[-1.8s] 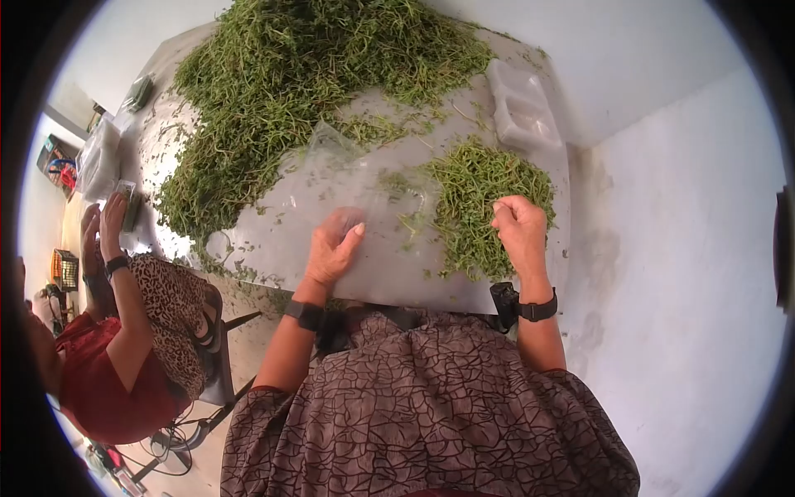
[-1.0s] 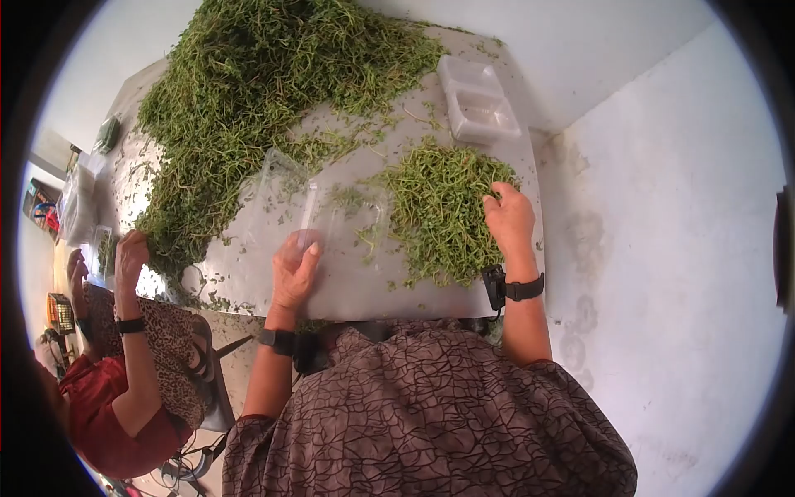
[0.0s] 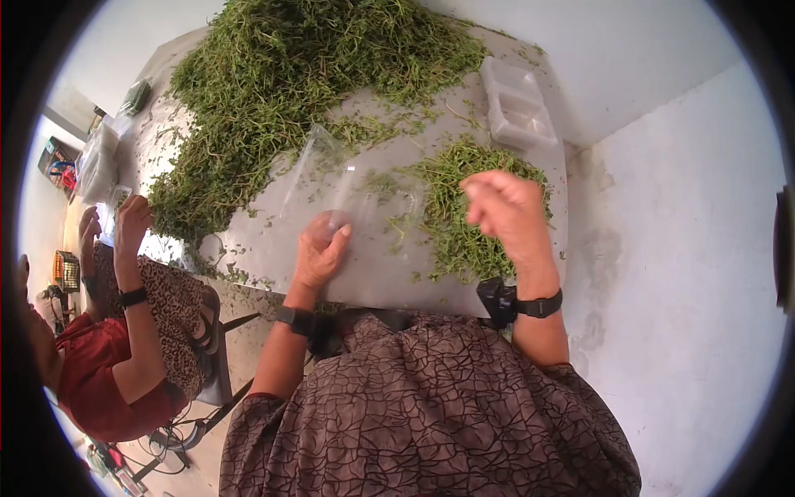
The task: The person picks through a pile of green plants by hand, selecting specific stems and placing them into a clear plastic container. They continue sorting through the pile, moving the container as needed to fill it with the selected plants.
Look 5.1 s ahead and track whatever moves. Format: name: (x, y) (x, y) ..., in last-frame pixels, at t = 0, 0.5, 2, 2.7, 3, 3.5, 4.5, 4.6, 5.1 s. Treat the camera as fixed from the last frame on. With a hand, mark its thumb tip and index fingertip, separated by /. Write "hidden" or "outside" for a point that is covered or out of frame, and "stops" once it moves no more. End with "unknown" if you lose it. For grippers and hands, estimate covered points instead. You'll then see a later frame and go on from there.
green plant stem: hidden hidden hidden hidden hidden hidden (427, 180) (401, 202) hidden
left hand: (345, 227)/(347, 223) (345, 227)/(351, 225) (347, 230)/(347, 223) (320, 217)/(308, 200) (311, 227)/(274, 211) (303, 236)/(271, 219) (375, 266)/(384, 246) (375, 265)/(383, 245) (377, 269)/(375, 246)
right hand: (473, 185)/(465, 186) (531, 210)/(536, 207) (493, 187)/(490, 187) (533, 213)/(535, 214) (529, 212)/(533, 206) (543, 209)/(544, 203) (452, 180)/(447, 175) (431, 195)/(428, 191) (473, 215)/(472, 216)

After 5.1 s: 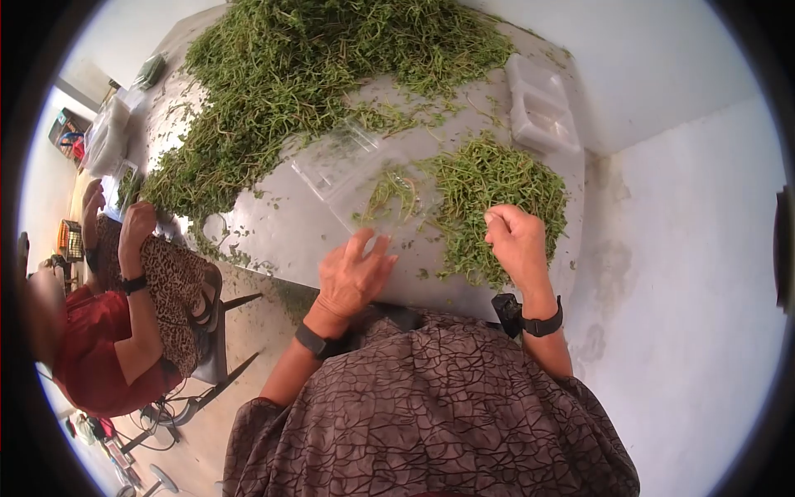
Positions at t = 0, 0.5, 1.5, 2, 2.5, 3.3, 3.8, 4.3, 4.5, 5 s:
left hand: (384, 262)/(383, 239) (405, 249)/(411, 213) (374, 264)/(382, 236) (371, 261)/(383, 235) (367, 264)/(367, 238) (363, 262)/(364, 238) (364, 262)/(364, 240) (362, 260)/(364, 240) (363, 260)/(364, 241) (369, 263)/(367, 245)
right hand: (488, 216)/(486, 217) (542, 230)/(544, 233) (557, 219)/(554, 215) (504, 187)/(499, 178) (450, 217)/(450, 214) (504, 238)/(514, 239) (529, 236)/(529, 241) (509, 229)/(513, 233) (504, 233)/(508, 221) (504, 230)/(500, 224)

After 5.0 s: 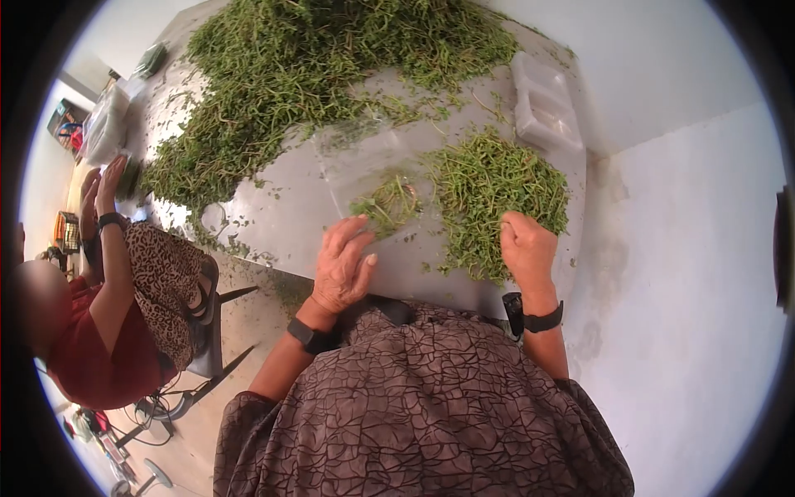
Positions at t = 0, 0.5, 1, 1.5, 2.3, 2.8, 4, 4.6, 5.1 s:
green plant stem: hidden (478, 195) (411, 212) hidden hidden hidden hidden hidden hidden
left hand: (371, 256)/(370, 237) (361, 260)/(365, 239) (364, 262)/(367, 239) (399, 261)/(398, 222) (393, 261)/(396, 237) (384, 264)/(391, 244) (384, 262)/(390, 242) (387, 263)/(394, 235) (409, 250)/(416, 222)
right hand: (507, 226)/(503, 220) (501, 199)/(501, 193) (440, 221)/(440, 209) (479, 241)/(478, 239) (480, 233)/(480, 232) (434, 197)/(444, 212) (453, 190)/(456, 198) (436, 202)/(439, 209) (507, 219)/(505, 225)

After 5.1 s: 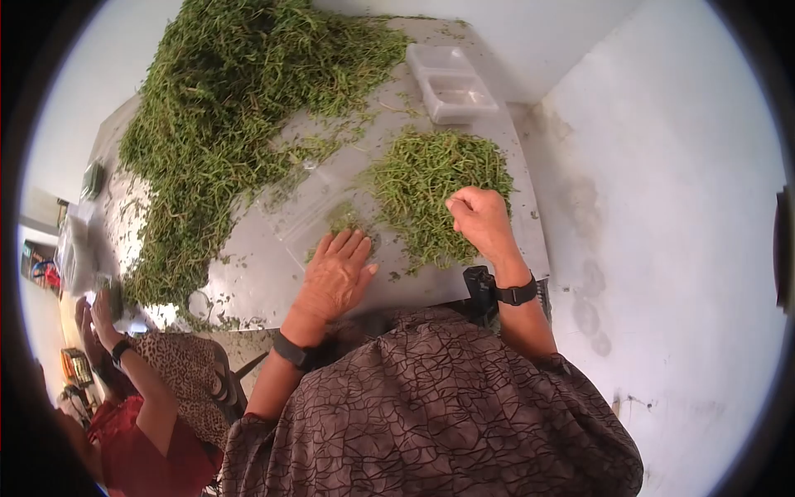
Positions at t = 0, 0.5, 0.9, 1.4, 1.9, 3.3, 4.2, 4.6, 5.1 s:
green plant stem: hidden hidden hidden (498, 203) (339, 237) hidden hidden hidden hidden
green plant stem: hidden hidden hidden hidden hidden hidden (476, 183) (397, 199) (365, 241)
left hand: (370, 268)/(367, 240) (341, 275)/(343, 251) (317, 284)/(317, 261) (305, 289)/(302, 261) (315, 286)/(301, 254) (331, 294)/(328, 270) (330, 291)/(326, 266) (329, 290)/(326, 267) (342, 282)/(328, 259)
right hand: (447, 204)/(448, 210) (502, 207)/(503, 208) (493, 205)/(501, 212) (509, 203)/(509, 208) (360, 241)/(361, 242) (443, 198)/(452, 204) (487, 189)/(479, 190) (416, 215)/(410, 217) (393, 243)/(392, 243)

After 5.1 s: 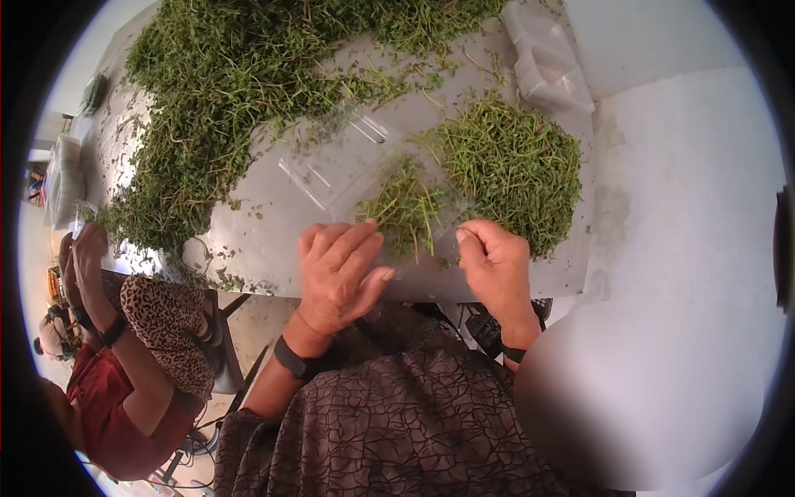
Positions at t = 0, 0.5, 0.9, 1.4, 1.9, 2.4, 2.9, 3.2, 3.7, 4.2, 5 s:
green plant stem: (425, 221) (419, 222) (408, 222) hidden hidden hidden hidden hidden hidden hidden hidden
green plant stem: hidden hidden hidden hidden hidden hidden hidden hidden hidden (478, 226) (397, 223)
left hand: (389, 269)/(378, 238) (406, 280)/(406, 240) (403, 280)/(397, 237) (427, 278)/(415, 230) (416, 275)/(413, 247) (417, 276)/(420, 233) (411, 273)/(421, 238) (390, 278)/(397, 249) (369, 273)/(378, 249) (366, 276)/(374, 250) (357, 240)/(347, 209)
right hand: (459, 234)/(457, 232) (429, 254)/(427, 243) (426, 248)/(421, 238) (434, 250)/(429, 241) (439, 245)/(436, 238) (440, 244)/(437, 239) (447, 243)/(443, 235) (514, 224)/(518, 212) (534, 215)/(537, 215) (498, 206)/(492, 204) (427, 226)/(421, 225)

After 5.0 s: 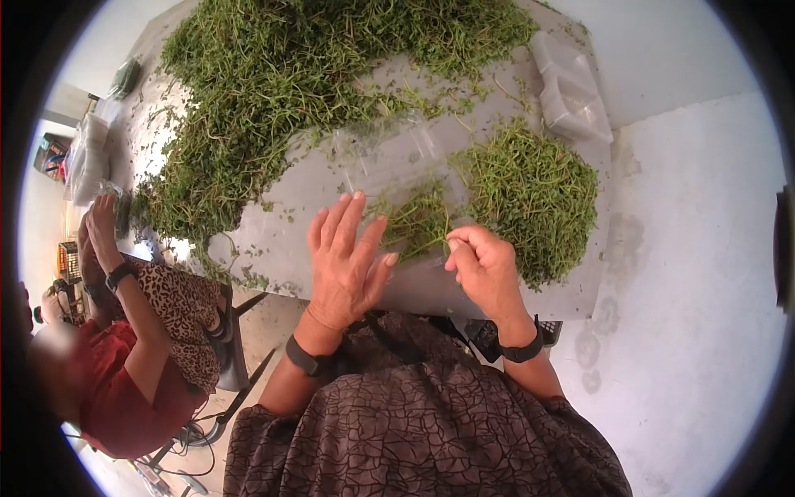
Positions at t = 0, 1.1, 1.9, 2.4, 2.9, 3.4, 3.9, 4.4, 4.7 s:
green plant stem: hidden hidden hidden (548, 190) (444, 219) (438, 227) hidden hidden hidden
left hand: (387, 251)/(380, 221) (401, 264)/(399, 230) (375, 268)/(385, 246) (374, 267)/(383, 249) (372, 267)/(382, 251) (386, 270)/(394, 245) (419, 270)/(427, 239) (393, 267)/(404, 242) (372, 268)/(383, 247)
right hand: (453, 244)/(447, 242) (451, 241)/(448, 240) (547, 190)/(548, 177) (557, 195)/(555, 192) (473, 225)/(472, 217) (471, 237)/(469, 227) (437, 252)/(453, 259) (538, 220)/(543, 207) (542, 218)/(544, 210)

